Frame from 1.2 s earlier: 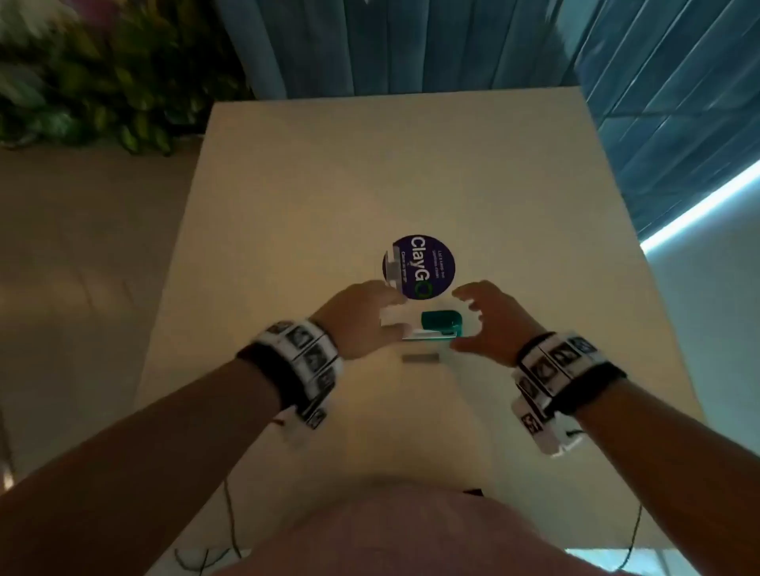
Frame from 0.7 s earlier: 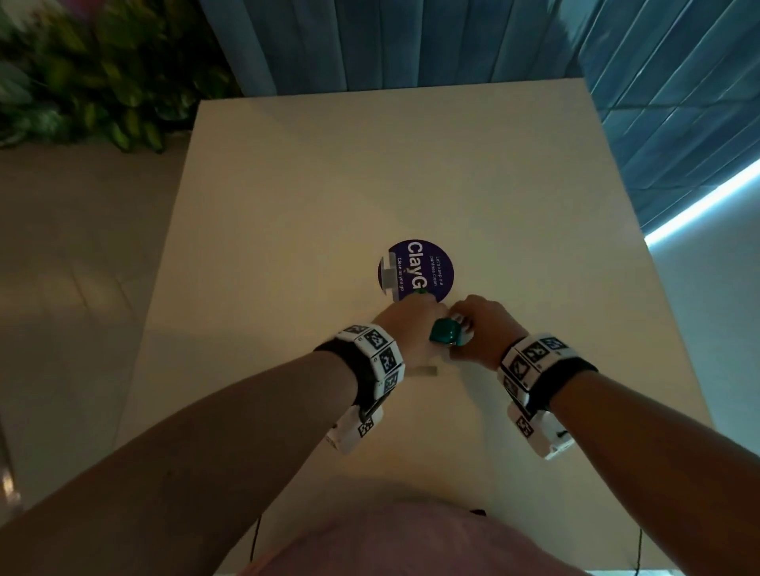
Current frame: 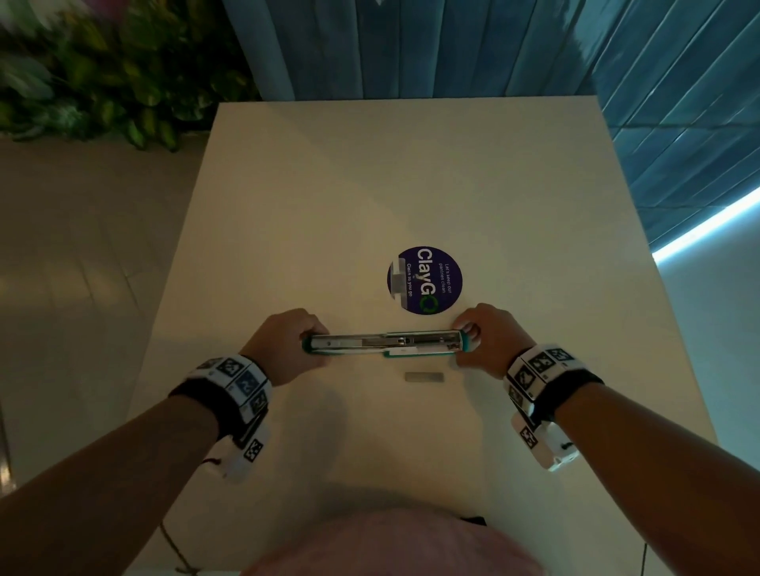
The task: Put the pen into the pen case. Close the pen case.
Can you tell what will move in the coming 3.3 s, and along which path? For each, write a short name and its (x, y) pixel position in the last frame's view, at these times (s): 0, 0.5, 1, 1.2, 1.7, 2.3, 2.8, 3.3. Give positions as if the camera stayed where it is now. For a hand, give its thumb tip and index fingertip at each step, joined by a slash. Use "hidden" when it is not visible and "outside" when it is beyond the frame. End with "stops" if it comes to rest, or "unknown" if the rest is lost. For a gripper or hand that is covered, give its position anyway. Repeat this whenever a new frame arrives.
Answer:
teal and white stapler-like hinged case: (392, 343) (386, 343) (384, 343) (385, 344) (386, 342) (389, 344) (426, 339) (446, 342)
small grey strip of staples: (424, 376) (424, 376) (430, 361) (433, 355) (439, 339) hidden hidden hidden
left hand: (332, 363)/(329, 342) (331, 361)/(330, 338) (331, 361)/(332, 338) (332, 361)/(333, 339) (331, 361)/(332, 340) (331, 360)/(331, 337) (398, 342)/(400, 314) (439, 347)/(445, 328)
right hand: (456, 364)/(455, 333) (424, 382)/(418, 359) (425, 364)/(419, 362) (437, 338)/(432, 338) (436, 333)/(436, 346) (442, 361)/(440, 321) (451, 365)/(448, 338) (453, 362)/(449, 336)

